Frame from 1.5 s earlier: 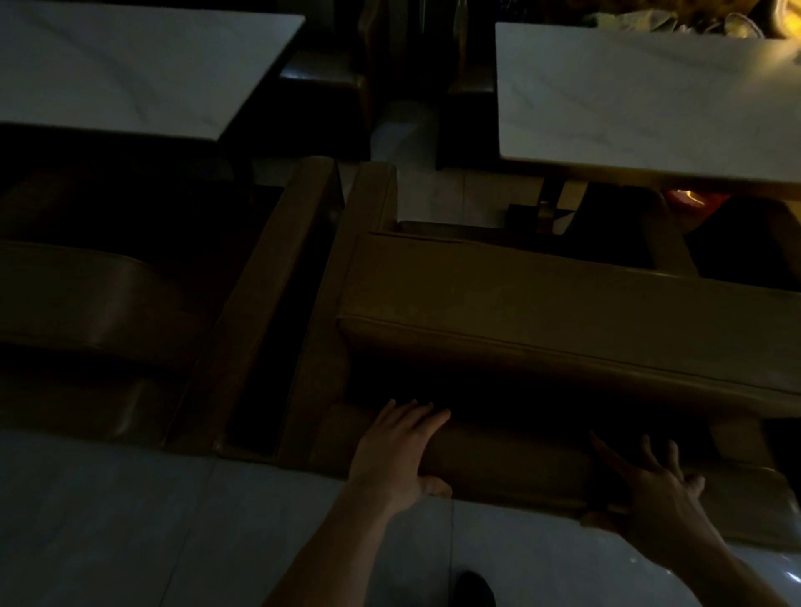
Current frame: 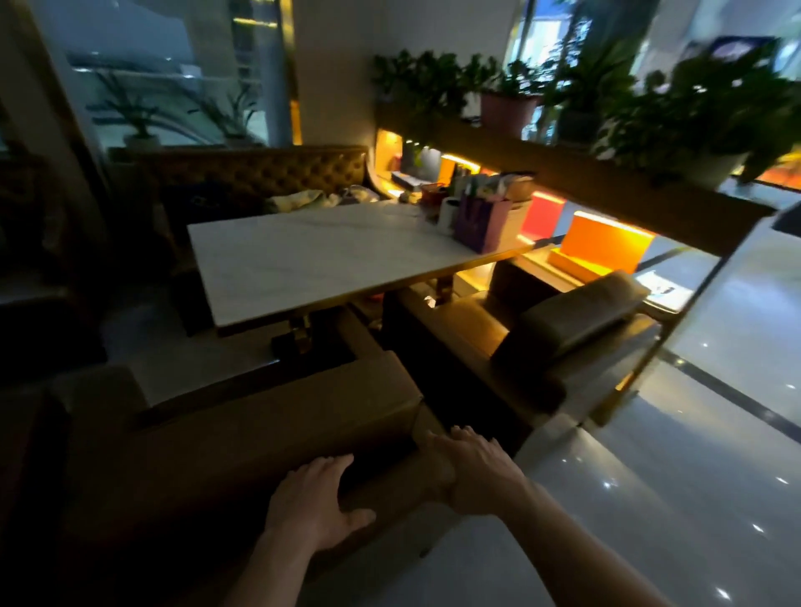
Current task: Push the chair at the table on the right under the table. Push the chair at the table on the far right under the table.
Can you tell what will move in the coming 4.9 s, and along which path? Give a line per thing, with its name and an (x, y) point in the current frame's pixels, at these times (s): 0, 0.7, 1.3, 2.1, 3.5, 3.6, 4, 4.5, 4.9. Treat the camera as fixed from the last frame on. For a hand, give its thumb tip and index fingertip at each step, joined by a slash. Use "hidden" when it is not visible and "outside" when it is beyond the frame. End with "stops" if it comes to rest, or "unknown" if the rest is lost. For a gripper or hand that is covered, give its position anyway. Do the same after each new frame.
brown leather armchair: (544, 340) (544, 340) (544, 340) (548, 337) (563, 368) (557, 365) (531, 343) (529, 337) (528, 336)
left hand: (378, 509)/(352, 448) (688, 418)/(658, 363) (672, 346)/(649, 312) (610, 367)/(581, 346) (638, 420)/(606, 399) (629, 415)/(598, 393) (587, 387)/(562, 366) (582, 384)/(557, 363) (581, 385)/(557, 364)
right hand: (436, 489)/(426, 426) (719, 420)/(723, 372) (698, 345)/(700, 314) (621, 354)/(607, 327) (652, 404)/(632, 374) (643, 400)/(625, 370) (608, 373)/(592, 346) stops

